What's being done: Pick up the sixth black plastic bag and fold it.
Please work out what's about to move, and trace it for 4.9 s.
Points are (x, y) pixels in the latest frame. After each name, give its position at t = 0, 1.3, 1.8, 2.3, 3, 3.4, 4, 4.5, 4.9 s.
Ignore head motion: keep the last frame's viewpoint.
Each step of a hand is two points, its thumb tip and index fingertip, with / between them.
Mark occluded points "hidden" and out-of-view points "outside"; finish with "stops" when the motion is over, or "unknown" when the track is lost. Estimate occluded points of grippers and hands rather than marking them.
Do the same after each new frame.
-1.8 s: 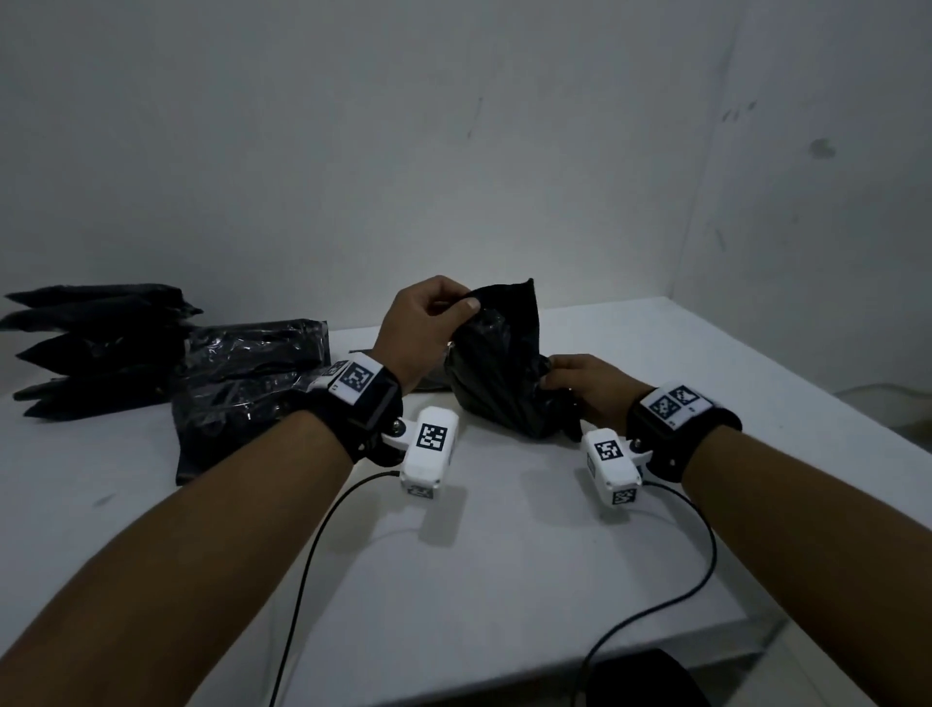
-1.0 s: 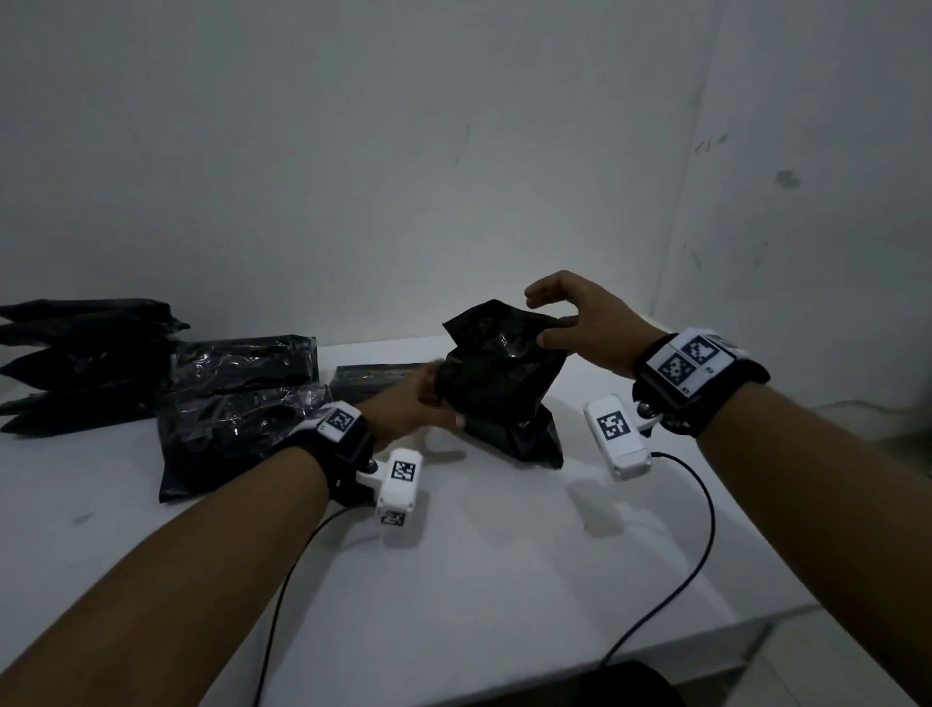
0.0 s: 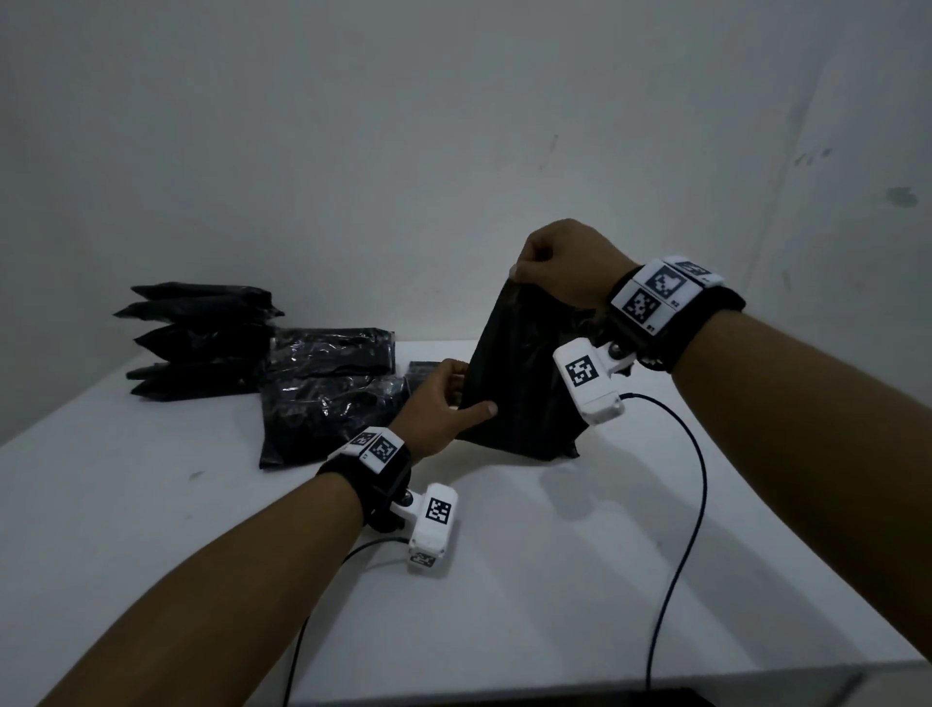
black plastic bag: (521, 372) (476, 350) (493, 357) (516, 374) (541, 374) (524, 368) (512, 381) stops
left hand: (493, 406)/(479, 380) (477, 265)/(450, 275) (483, 296)/(484, 277) (523, 283)/(534, 263) (468, 341)/(477, 330) (472, 302)/(474, 295) (475, 355)/(477, 324) (475, 375)/(481, 365) (458, 374)/(469, 356)
right hand: (512, 269)/(526, 279) (530, 401)/(540, 364) (536, 404)/(550, 373) (530, 348)/(529, 341) (571, 335)/(576, 323) (601, 320)/(615, 316) (582, 338)/(581, 325) (567, 372)/(558, 359) (571, 368)/(567, 351)

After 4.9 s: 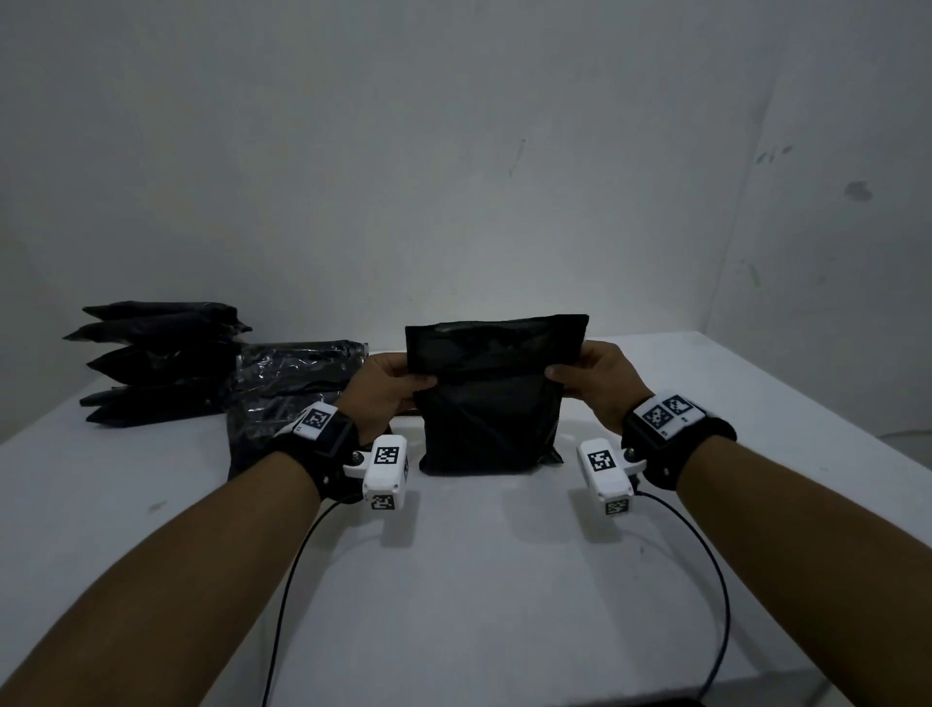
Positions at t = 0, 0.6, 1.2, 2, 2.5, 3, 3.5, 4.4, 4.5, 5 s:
black plastic bag: (491, 396) (491, 420) (488, 421) (492, 405) (515, 395) (508, 362) (504, 404) (490, 413) stops
left hand: (433, 386)/(444, 367) (432, 390)/(430, 384) (435, 362)/(428, 369) (431, 374)/(440, 368) (491, 418)/(501, 372) (500, 380)/(494, 351) (452, 299)/(470, 315) (471, 343)/(475, 346) (473, 347)/(476, 346) (466, 350)/(461, 353)
right hand: (548, 375)/(543, 358) (580, 337)/(561, 371) (540, 379)/(542, 376) (544, 376)/(550, 365) (527, 338)/(530, 320) (536, 367)/(526, 360) (531, 402)/(526, 370) (560, 345)/(558, 340) (559, 348)/(563, 348) (534, 407)/(530, 374)

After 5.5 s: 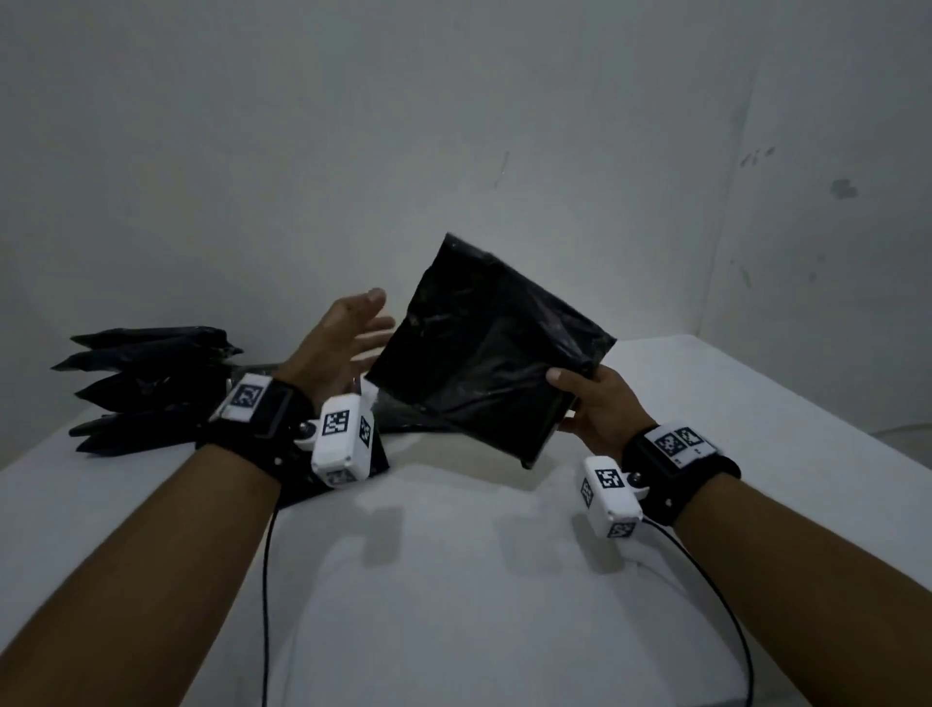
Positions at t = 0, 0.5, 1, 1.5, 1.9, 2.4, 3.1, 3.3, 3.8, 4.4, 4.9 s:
black plastic bag: (491, 350) (482, 330) (492, 407) (498, 438) (501, 439) (503, 438) (504, 445) (503, 446) (508, 450) (531, 461) (531, 461)
left hand: (390, 291)/(388, 300) (457, 366)/(458, 353) (449, 402)/(453, 397) (412, 407)/(430, 397) (415, 410)/(430, 400) (452, 428)/(436, 390) (465, 439)/(459, 417) (455, 436)/(452, 400) (444, 430)/(457, 432) (639, 370)/(638, 371) (728, 403)/(678, 357)
right hand: (548, 372)/(543, 359) (555, 351)/(542, 347) (551, 386)/(543, 369) (573, 391)/(556, 391) (555, 405)/(557, 381) (565, 395)/(556, 377) (552, 443)/(559, 426) (546, 446)/(566, 427) (558, 434)/(564, 443) (707, 390)/(710, 400) (781, 359)/(786, 364)

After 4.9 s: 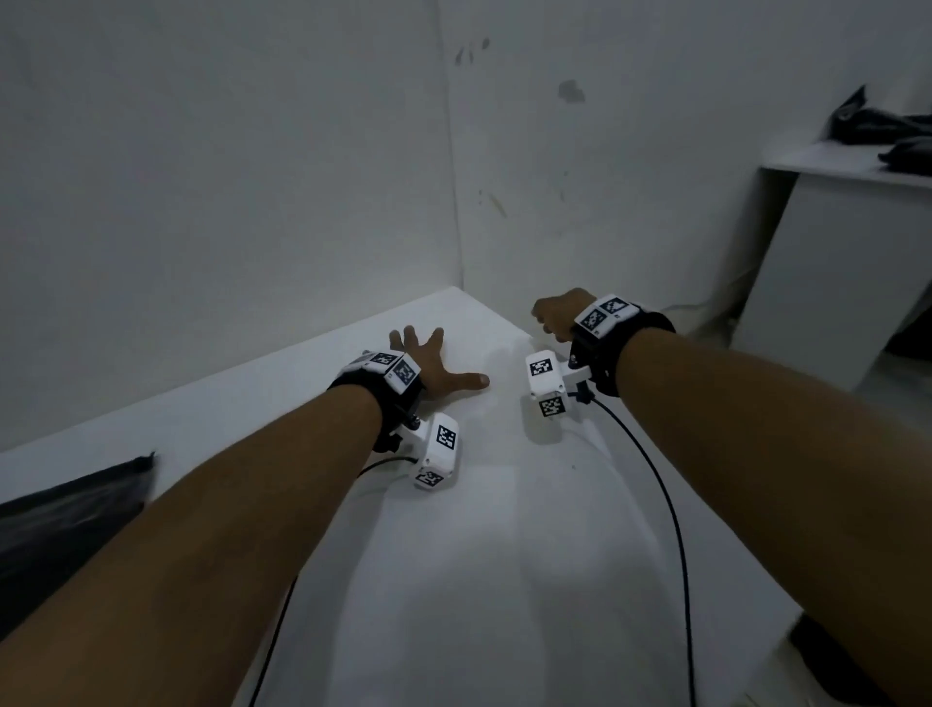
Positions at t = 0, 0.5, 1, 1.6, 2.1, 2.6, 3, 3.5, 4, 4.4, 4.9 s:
strip of clear tape: hidden hidden hidden hidden (428, 306) (250, 430) (160, 548) (80, 549) (75, 551) (32, 578) (38, 639)
left hand: (485, 383)/(432, 329) (478, 381)/(426, 333) (478, 381)/(428, 333) (475, 375)/(428, 334) (347, 277)/(409, 324) (212, 426)/(240, 390) (136, 501)/(125, 445) (109, 564)/(113, 484) (124, 635)/(173, 512) outside/(86, 532) outside
right hand: (529, 316)/(538, 316) (485, 306)/(494, 302) (485, 298)/(495, 293) (484, 228)/(477, 223) (425, 263)/(412, 245) (229, 371)/(187, 343) (110, 466)/(47, 436) outside (27, 522)/outside (105, 535)/(13, 469) (209, 597)/(190, 594)

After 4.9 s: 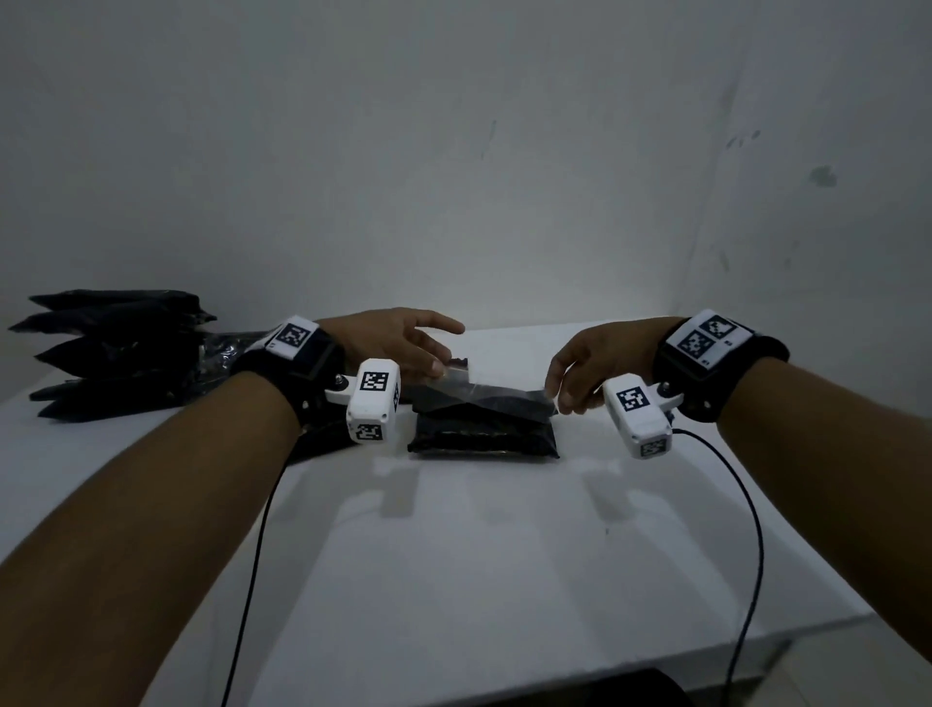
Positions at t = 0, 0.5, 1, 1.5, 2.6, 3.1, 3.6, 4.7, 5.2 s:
black plastic bag: (482, 423) (482, 423) (482, 423) (482, 423) (489, 423) (478, 373) (457, 345) (474, 341) (466, 362)
strip of clear tape: (492, 391) (490, 389) (482, 405) (478, 416) (480, 418) (481, 386) (467, 366) (472, 360) (471, 377)
left hand: (440, 369)/(463, 335) (418, 364)/(428, 350) (416, 404)/(420, 386) (411, 414)/(416, 396) (439, 400)/(432, 418) (429, 400)/(447, 387) (410, 353)/(416, 342) (425, 344)/(436, 345) (443, 367)/(441, 359)
right hand: (567, 403)/(554, 401) (557, 371)/(548, 374) (551, 406)/(552, 409) (545, 425)/(548, 432) (540, 429)/(557, 423) (546, 361)/(557, 346) (554, 336)/(556, 344) (523, 325)/(505, 347) (509, 341)/(494, 366)

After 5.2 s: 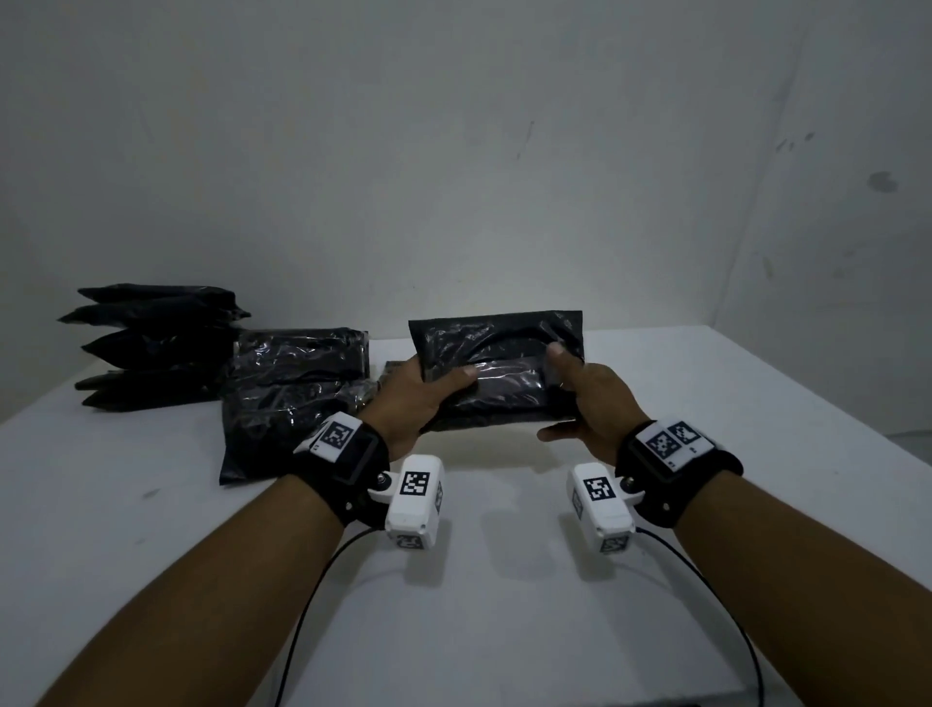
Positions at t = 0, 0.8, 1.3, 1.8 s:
black plastic bag: (498, 369) (519, 351) (450, 363) (445, 366)
strip of clear tape: (502, 383) (509, 351) (440, 364) (434, 367)
left hand: (474, 372)/(472, 364) (449, 466)/(440, 426) (464, 516)/(446, 430) (464, 518)/(447, 432)
right hand: (543, 348)/(527, 373) (538, 351)/(541, 375) (464, 354)/(468, 357) (461, 369)/(483, 377)

